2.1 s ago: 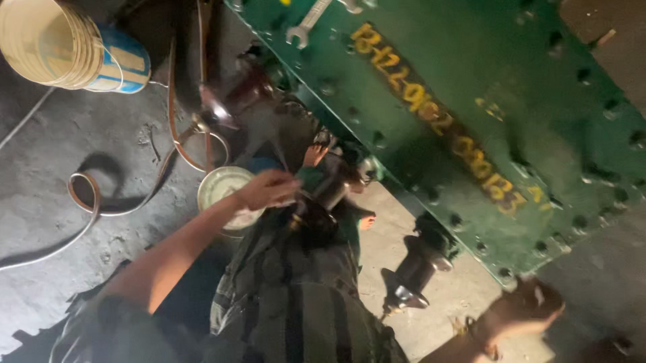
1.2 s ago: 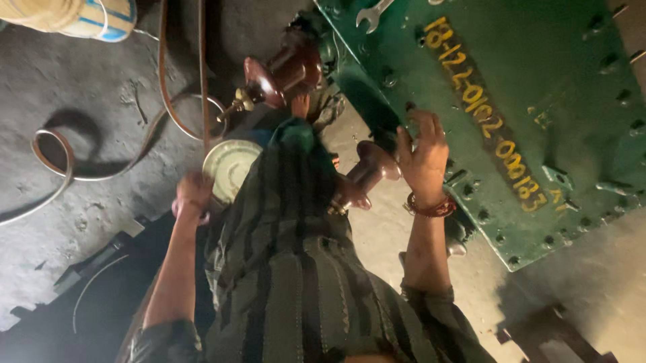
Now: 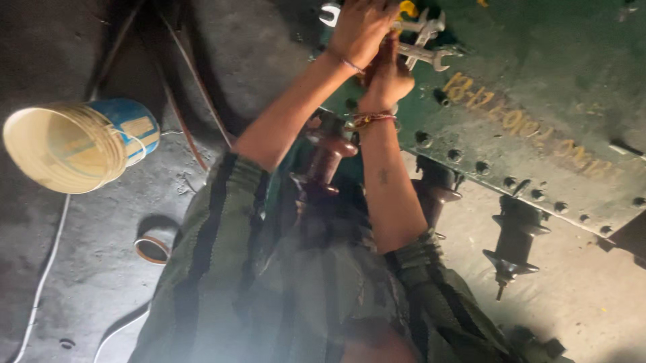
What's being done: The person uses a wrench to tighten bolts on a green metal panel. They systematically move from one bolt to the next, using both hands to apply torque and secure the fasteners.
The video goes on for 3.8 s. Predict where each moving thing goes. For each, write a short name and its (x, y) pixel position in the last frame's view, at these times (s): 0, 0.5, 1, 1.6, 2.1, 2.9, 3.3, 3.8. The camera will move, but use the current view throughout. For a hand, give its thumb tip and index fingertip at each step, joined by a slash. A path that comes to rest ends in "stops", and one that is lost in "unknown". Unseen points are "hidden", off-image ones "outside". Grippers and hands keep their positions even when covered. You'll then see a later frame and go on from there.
steel open-ended wrench: (416, 52) (390, 44) (350, 133) (349, 98) (332, 177) (298, 64) (374, 118) (284, 135)
steel open-ended wrench: (348, 20) (270, 121) (297, 146) (281, 157) (305, 158) (293, 145) (290, 145) hidden
hex-head bolt: hidden hidden (331, 114) (336, 132) (349, 139) (320, 117) (340, 127) (327, 115)
left hand: (385, 16)/(390, 5) (278, 108)/(280, 111) (314, 127)/(318, 122) (308, 140)/(318, 135) (322, 132)/(327, 134) (328, 124)/(322, 127) (324, 116)/(325, 113) (309, 124)/(319, 123)
right hand: (393, 36)/(380, 53) (379, 27)/(368, 39) (341, 134)/(344, 134) (338, 93)/(343, 92) (312, 206)/(332, 176) (300, 8)/(283, 5) (377, 129)/(386, 107) (240, 155)/(234, 145)

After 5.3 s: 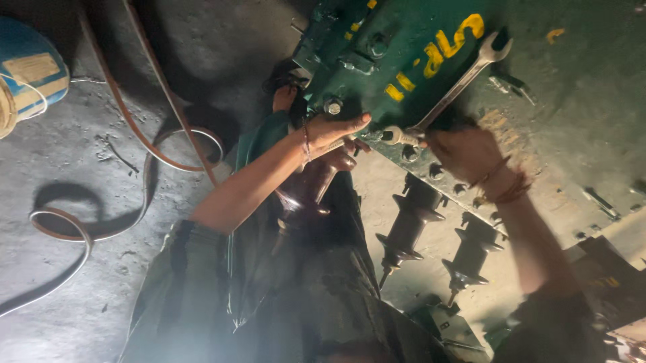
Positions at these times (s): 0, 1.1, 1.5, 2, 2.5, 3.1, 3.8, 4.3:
steel open-ended wrench: (432, 143) (392, 165) (430, 150) (445, 172) (455, 172) (441, 160) (433, 197) (456, 182)
hex-head bolt: (388, 135) (389, 112) (387, 130) (387, 130) (387, 130) (398, 138) (396, 160) (412, 166)
left hand: (366, 119)/(367, 128) (385, 100)/(378, 112) (366, 134)/(363, 140) (373, 132)/(372, 136) (378, 134)/(377, 135) (372, 117)/(376, 118) (385, 149)/(380, 151) (395, 156)/(386, 157)
right hand: (430, 145)/(435, 144) (392, 168)/(395, 179) (438, 162)/(451, 175) (460, 177)/(477, 176) (451, 168)/(470, 181) (437, 159)/(460, 175) (431, 198)/(444, 212) (463, 190)/(482, 197)

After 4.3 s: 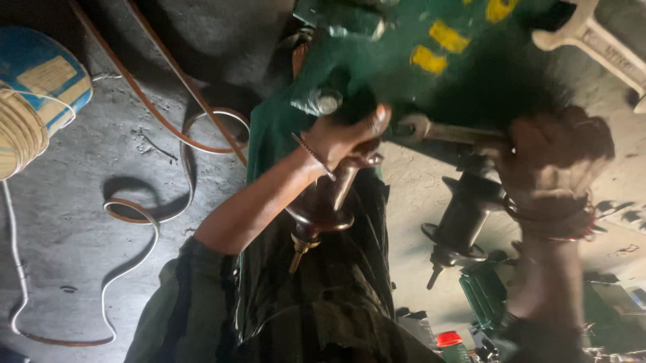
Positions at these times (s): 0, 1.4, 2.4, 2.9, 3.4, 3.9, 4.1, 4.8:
steel open-ended wrench: (479, 137) (463, 156) (451, 179) (457, 148) (471, 129) (470, 151) (468, 159) (518, 167)
hex-head bolt: (406, 129) (387, 146) (384, 144) (382, 145) (393, 107) (419, 105) (431, 111) (362, 108)
hex-head bolt: (242, 122) (242, 122) (242, 122) (242, 122) (242, 122) (242, 122) (242, 122) (377, 149)
left hand: (384, 119)/(382, 121) (358, 118)/(364, 137) (367, 137)/(368, 133) (355, 122)/(355, 128) (371, 72)/(375, 94) (378, 75)/(392, 70) (378, 79)/(398, 70) (294, 144)/(309, 139)
right hand: (486, 150)/(525, 153) (462, 152)/(501, 169) (444, 185)/(468, 203) (452, 160)/(510, 164) (458, 146)/(499, 152) (451, 152)/(480, 180) (450, 165)/(471, 190) (516, 172)/(542, 182)

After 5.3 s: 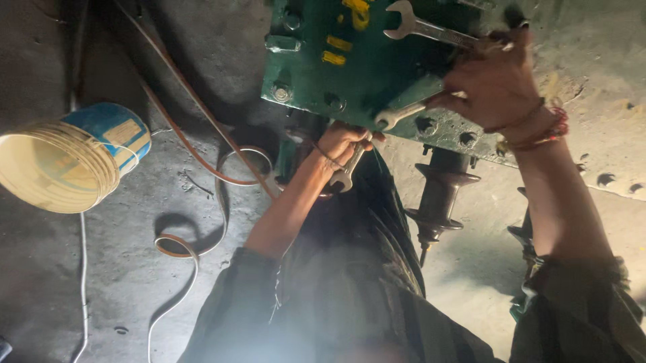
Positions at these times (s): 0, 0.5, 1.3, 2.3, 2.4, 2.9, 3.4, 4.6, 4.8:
steel open-ended wrench: (436, 101) (441, 93) (360, 127) (414, 143) (395, 150) (429, 117) (421, 117) (420, 156) (456, 166)
steel open-ended wrench: (352, 161) (362, 155) hidden (362, 148) (363, 149) (341, 154) (354, 155) (381, 164) (372, 164)
hex-head bolt: (383, 123) (391, 118) (399, 120) (401, 105) (399, 109) (369, 108) (374, 112) (412, 111) (399, 129)
left hand: (365, 134)/(369, 122) (375, 133)/(375, 113) (365, 104)/(382, 114) (376, 105)/(384, 112) (369, 98)/(386, 111) (361, 117)/(357, 112) (386, 114)/(380, 111) (403, 114)/(412, 110) (383, 126)/(388, 125)
right hand: (432, 106)/(460, 83) (445, 98)/(471, 81) (334, 159)/(327, 155) (415, 153)/(412, 144) (387, 165)/(391, 167) (429, 121)/(440, 118) (412, 115)/(435, 120) (408, 166)/(414, 180) (463, 169)/(492, 189)

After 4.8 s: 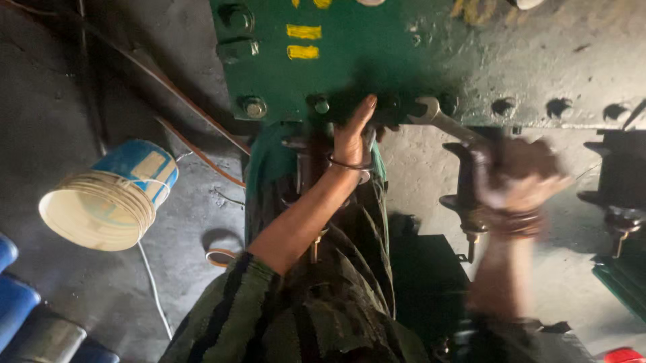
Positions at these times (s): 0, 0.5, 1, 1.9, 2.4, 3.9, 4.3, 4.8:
steel open-ended wrench: (469, 137) (465, 94) (460, 106) (432, 135) (481, 104) (592, 75) outside (398, 127)
steel open-ended wrench: (367, 153) (362, 158) (370, 151) (390, 142) (380, 153) (363, 139) (389, 124) (394, 126)
hex-head bolt: (392, 105) (394, 112) (394, 105) (413, 69) (401, 108) (350, 70) stops
hex-head bolt: (447, 105) (447, 105) (447, 105) (447, 105) (447, 105) (447, 105) (426, 29) (413, 61)
left hand: (370, 106)/(378, 103) (380, 122)/(378, 122) (402, 96)/(396, 93) (413, 83)/(415, 68) (396, 122)/(399, 115) (366, 93)/(371, 91) (397, 94)/(394, 85) (400, 92)/(403, 77)
right hand: (478, 140)/(524, 157) (460, 112)/(525, 87) (462, 106)/(504, 118) (425, 146)/(430, 163) (484, 113)/(545, 112) (577, 95)/(609, 91) outside (399, 142)/(390, 127)

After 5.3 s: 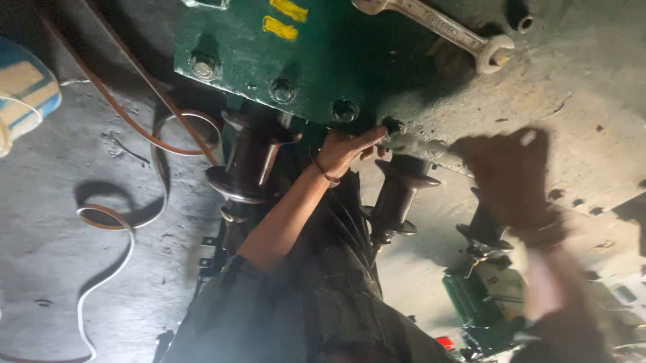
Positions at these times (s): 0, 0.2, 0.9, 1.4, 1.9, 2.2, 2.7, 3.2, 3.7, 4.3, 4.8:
steel open-ended wrench: (454, 156) (463, 116) (361, 178) (479, 127) (456, 90) (425, 160) (381, 182) (452, 120) (450, 127) (410, 171) (441, 139)
steel open-ended wrench: (348, 161) (350, 161) (346, 171) (343, 178) hidden hidden hidden hidden (362, 158) (377, 167) (348, 172)
hex-head bolt: (394, 129) (400, 129) (402, 139) (393, 134) (392, 130) (375, 140) (375, 140) (384, 125) (409, 106) (423, 126) (382, 142)
left hand: (380, 136)/(378, 136) (385, 131)/(384, 134) (381, 148)/(382, 135) (372, 144)/(373, 113) (381, 148)/(386, 147) (397, 147)/(402, 148) (376, 141)/(381, 134) (405, 139)/(396, 111) (346, 93)/(403, 99) (365, 109)/(406, 109) (368, 146)/(364, 128)
right hand: (450, 154)/(449, 148) (471, 118)/(488, 118) (382, 168)/(365, 165) (465, 127)/(458, 128) (455, 113)/(463, 92) (432, 159)/(430, 155) (406, 180)/(385, 175) (414, 123)/(429, 126) (462, 130)/(476, 134) (410, 181)/(411, 191) (459, 156)/(474, 141)

